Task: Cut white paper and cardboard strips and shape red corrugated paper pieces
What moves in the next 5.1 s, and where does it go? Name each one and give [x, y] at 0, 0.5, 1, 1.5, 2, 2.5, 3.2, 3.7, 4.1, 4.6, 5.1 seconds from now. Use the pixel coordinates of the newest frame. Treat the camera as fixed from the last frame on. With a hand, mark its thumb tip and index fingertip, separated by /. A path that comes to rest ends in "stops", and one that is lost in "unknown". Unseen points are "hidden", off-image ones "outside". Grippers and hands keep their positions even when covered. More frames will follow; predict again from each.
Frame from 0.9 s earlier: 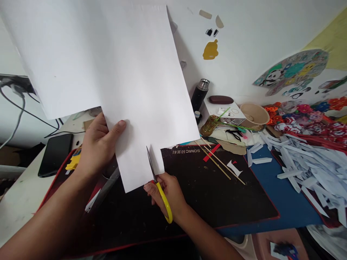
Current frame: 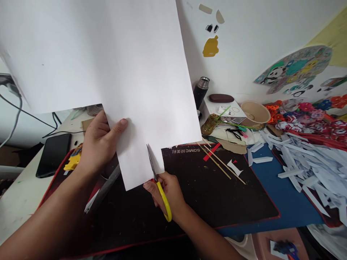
large white paper sheet: [115, 72] [111, 71] [114, 72] [114, 72] [110, 72] [99, 63] [91, 59] [123, 87] [86, 59] [76, 50] [79, 59]
scissors with yellow and red handles: [158, 185] [158, 185] [157, 185] [156, 185] [154, 186] [153, 188] [160, 185] [158, 185] [155, 186] [151, 186] [151, 188]
left hand: [128, 119]/[125, 111] [129, 120]/[125, 111] [130, 120]/[125, 112] [128, 120]/[126, 112] [125, 120]/[122, 113] [116, 115]/[114, 108] [113, 115]/[111, 108] [118, 119]/[117, 114] [112, 117]/[108, 102] [106, 115]/[98, 101] [108, 121]/[103, 105]
right hand: [139, 184]/[147, 187] [140, 182]/[147, 186] [138, 183]/[146, 187] [139, 183]/[143, 188] [138, 185]/[141, 187] [137, 189]/[141, 187] [145, 189]/[143, 180] [139, 190]/[143, 184] [136, 193]/[141, 186] [132, 196]/[136, 183] [131, 196]/[138, 193]

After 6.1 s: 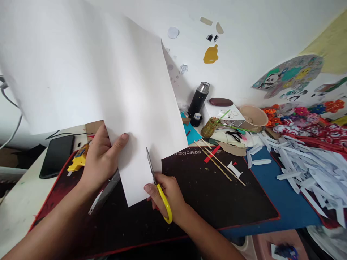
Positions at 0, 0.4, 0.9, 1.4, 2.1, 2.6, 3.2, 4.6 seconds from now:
large white paper sheet: [103, 90] [99, 86] [102, 83] [106, 84] [107, 84] [108, 83] [107, 82] [111, 86]
left hand: [129, 132]/[124, 124] [129, 131]/[125, 120] [130, 132]/[125, 121] [131, 132]/[126, 121] [132, 132]/[128, 123] [132, 132]/[128, 122] [131, 132]/[127, 122] [136, 136]/[131, 125]
right hand: [142, 185]/[151, 192] [142, 183]/[152, 191] [141, 183]/[154, 191] [142, 182]/[154, 191] [143, 180]/[156, 191] [143, 181]/[152, 190] [137, 197]/[147, 191] [144, 180]/[150, 186]

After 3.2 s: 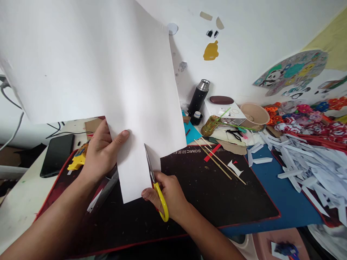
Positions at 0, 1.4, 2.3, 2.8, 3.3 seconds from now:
large white paper sheet: [104, 79] [108, 84] [110, 89] [113, 89] [111, 81]
scissors with yellow and red handles: [156, 184] [159, 181] stops
left hand: [129, 130]/[125, 121] [134, 134]/[130, 123] [136, 136]/[133, 127] stops
right hand: [136, 195]/[146, 190] [143, 179]/[150, 185] [144, 175]/[153, 183] [144, 173]/[153, 183] [144, 178]/[149, 184]

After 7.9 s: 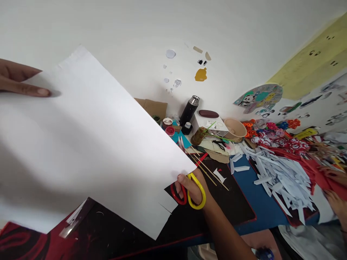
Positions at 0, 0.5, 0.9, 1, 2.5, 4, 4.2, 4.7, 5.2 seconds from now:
large white paper sheet: [87, 144] [98, 92] [116, 74] [118, 86] [49, 49] [107, 83] [109, 86] [107, 97] [103, 95]
scissors with yellow and red handles: [189, 184] [179, 167] [174, 152] [171, 153] [170, 178] [148, 179] stops
right hand: [176, 173]/[179, 189] [176, 149]/[173, 164] [176, 133]/[175, 148] [174, 135]/[172, 149] [172, 170]/[154, 171] [133, 179]/[138, 187] [137, 178]/[142, 186] [140, 182]/[144, 187] [138, 181]/[143, 185]

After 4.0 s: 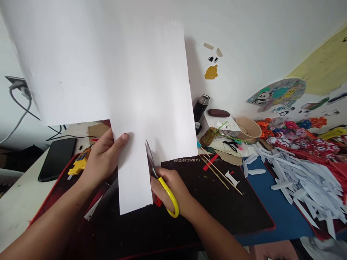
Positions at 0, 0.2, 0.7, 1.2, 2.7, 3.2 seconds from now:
large white paper sheet: [119, 85] [121, 88] [119, 99] [115, 97] stops
left hand: [130, 133]/[130, 129] [135, 136]/[132, 129] [135, 142]/[134, 135] [132, 146]/[130, 138] stops

